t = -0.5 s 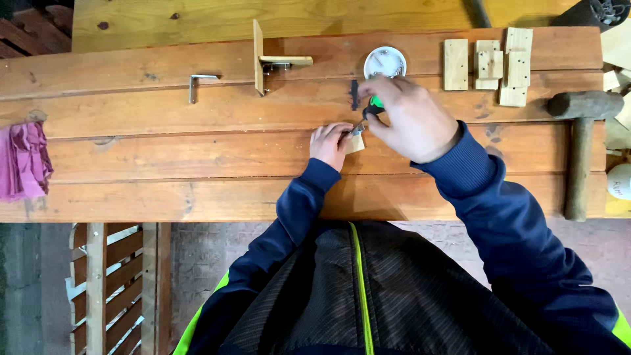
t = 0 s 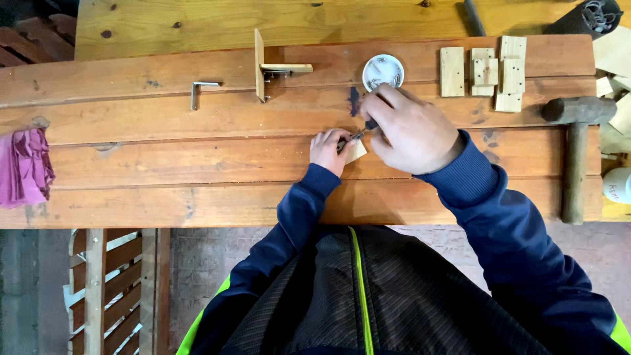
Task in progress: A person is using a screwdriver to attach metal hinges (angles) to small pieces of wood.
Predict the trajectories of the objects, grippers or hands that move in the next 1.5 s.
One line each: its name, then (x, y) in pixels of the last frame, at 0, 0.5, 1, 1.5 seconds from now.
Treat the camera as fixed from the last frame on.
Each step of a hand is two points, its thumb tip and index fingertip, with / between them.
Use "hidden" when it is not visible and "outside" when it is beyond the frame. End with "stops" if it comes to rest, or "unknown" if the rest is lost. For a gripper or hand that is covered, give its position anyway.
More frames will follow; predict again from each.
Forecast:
green and black screwdriver: (370, 125) (373, 124) (457, 115) (436, 155)
left hand: (353, 142)/(347, 140) (348, 142)/(345, 132) (344, 135)/(347, 130) (377, 82)/(381, 73)
right hand: (373, 131)/(371, 118) (378, 129)/(373, 114) (474, 123)/(476, 111) (444, 165)/(454, 165)

